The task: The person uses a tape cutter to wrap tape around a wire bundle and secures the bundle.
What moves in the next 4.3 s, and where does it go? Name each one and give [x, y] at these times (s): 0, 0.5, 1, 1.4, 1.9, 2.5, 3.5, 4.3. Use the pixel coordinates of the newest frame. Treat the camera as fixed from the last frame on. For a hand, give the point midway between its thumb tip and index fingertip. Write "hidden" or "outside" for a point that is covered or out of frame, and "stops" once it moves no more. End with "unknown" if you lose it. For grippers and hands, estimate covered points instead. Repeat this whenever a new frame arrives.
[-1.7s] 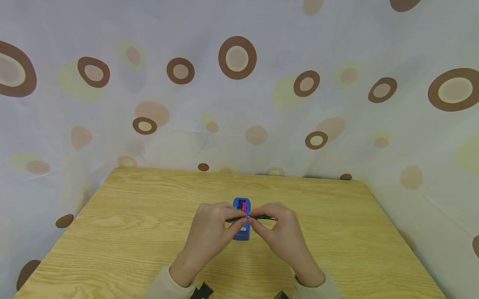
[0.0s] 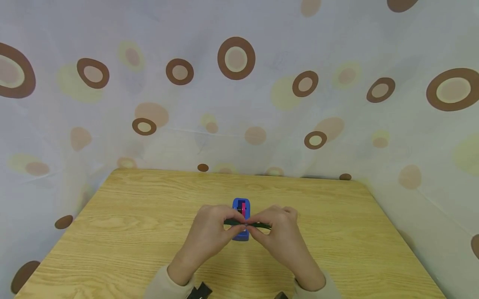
green wire bundle: [246, 223] [245, 222] [245, 222] [248, 226] [252, 234] [247, 249] [241, 278] [239, 285]
left hand: [252, 223] [250, 220] [250, 219] [252, 224] [250, 233] [239, 247] [231, 274] [229, 280]
right hand: [250, 224] [249, 223] [250, 222] [253, 225] [260, 232] [264, 246] [259, 275] [256, 281]

